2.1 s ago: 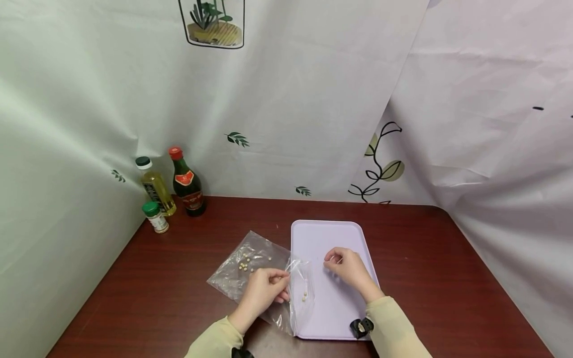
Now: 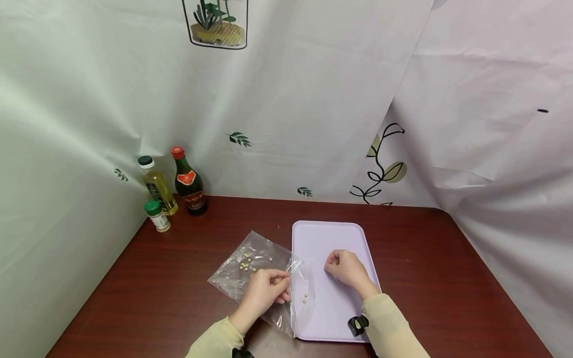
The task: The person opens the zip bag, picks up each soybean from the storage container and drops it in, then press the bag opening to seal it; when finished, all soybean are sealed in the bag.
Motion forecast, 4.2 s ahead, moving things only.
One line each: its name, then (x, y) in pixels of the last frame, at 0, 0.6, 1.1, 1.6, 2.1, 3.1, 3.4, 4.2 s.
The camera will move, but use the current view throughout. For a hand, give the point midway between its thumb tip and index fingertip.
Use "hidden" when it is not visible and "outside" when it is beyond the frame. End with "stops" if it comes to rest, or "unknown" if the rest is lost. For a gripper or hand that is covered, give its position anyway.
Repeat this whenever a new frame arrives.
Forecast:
small yellow soybean: (326, 270) (317, 274) (308, 281) (304, 302) stops
right hand: (325, 270) (314, 277) (307, 284) (310, 278) (319, 268) (329, 262) (331, 260) (332, 256)

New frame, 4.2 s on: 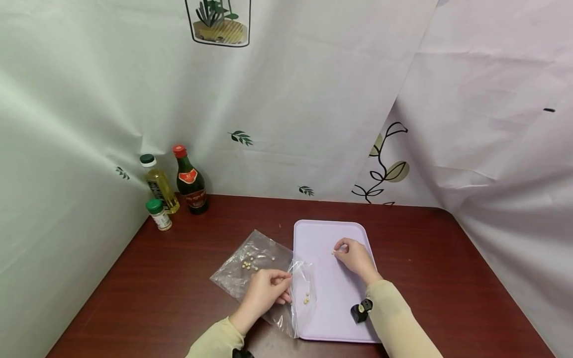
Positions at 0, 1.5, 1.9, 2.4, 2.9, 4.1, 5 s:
small yellow soybean: (333, 253) (332, 259) (321, 268) (311, 281) (306, 300) hidden hidden
right hand: (333, 255) (330, 262) (320, 271) (310, 285) (311, 280) (329, 266) (333, 256)

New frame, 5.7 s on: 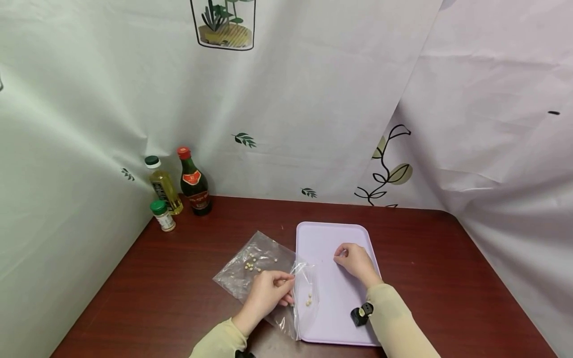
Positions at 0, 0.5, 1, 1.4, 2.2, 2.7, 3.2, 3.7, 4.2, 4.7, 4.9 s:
small yellow soybean: (335, 259) (336, 260) (332, 266) (319, 280) hidden hidden hidden hidden hidden hidden hidden
left hand: (291, 284) (291, 285) (292, 286) (291, 286) (285, 284) (277, 283) (276, 289) (273, 286) (276, 292) (292, 299) (289, 300)
right hand: (334, 260) (336, 262) (330, 269) (317, 282) (314, 283) (308, 273) (302, 280) (302, 283) (301, 286) (294, 295) (290, 300)

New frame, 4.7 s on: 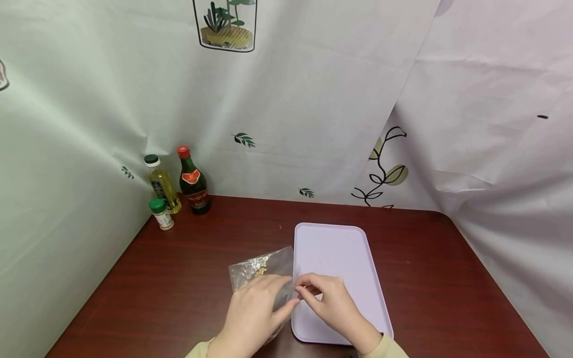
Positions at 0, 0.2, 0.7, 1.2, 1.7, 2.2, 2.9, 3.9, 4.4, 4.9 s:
clear plastic zip bag: (267, 280) (269, 280) (271, 280) (273, 278) (278, 277) (287, 278) (298, 290) (300, 292) stops
left hand: (290, 295) (288, 296) (286, 298) (284, 303) (283, 301) (285, 299) (284, 297) (276, 294) (270, 291) (262, 288)
right hand: (292, 291) (289, 296) (291, 298) (292, 303) (285, 305) (288, 303) (308, 300) (326, 292) (335, 289) (341, 287)

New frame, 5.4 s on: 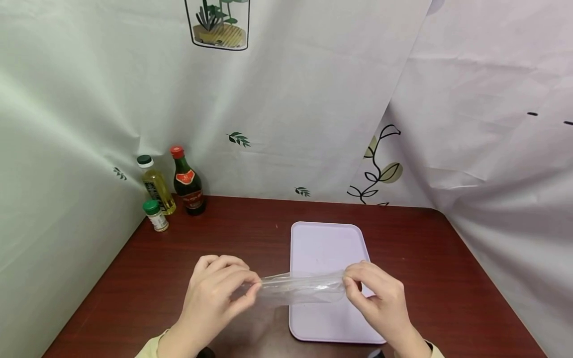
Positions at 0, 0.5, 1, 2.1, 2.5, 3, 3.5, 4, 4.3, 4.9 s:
clear plastic zip bag: (300, 288) (300, 286) (301, 286) (297, 283) (298, 284) (298, 287) (300, 289) (294, 282) (289, 284) (258, 312)
left hand: (252, 287) (246, 283) (243, 280) (236, 278) (238, 271) (236, 270) (237, 270) (229, 269) (222, 268) (196, 268)
right hand: (344, 285) (347, 281) (352, 280) (350, 272) (348, 272) (347, 272) (347, 271) (344, 271) (340, 270) (321, 282)

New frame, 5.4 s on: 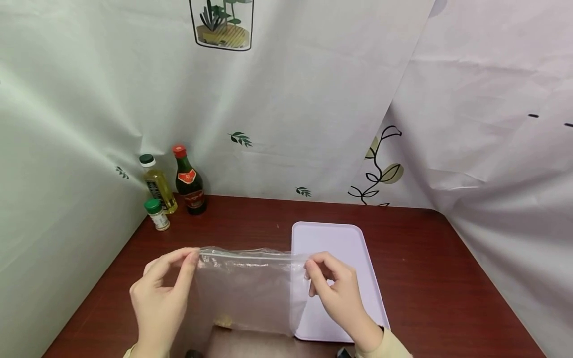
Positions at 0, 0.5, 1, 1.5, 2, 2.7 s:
clear plastic zip bag: (252, 292) (248, 283) (251, 286) (250, 283) (248, 280) (246, 277)
left hand: (187, 255) (196, 231) (212, 226) (216, 227) (219, 230) (219, 233)
right hand: (303, 270) (289, 245) (285, 240) stops

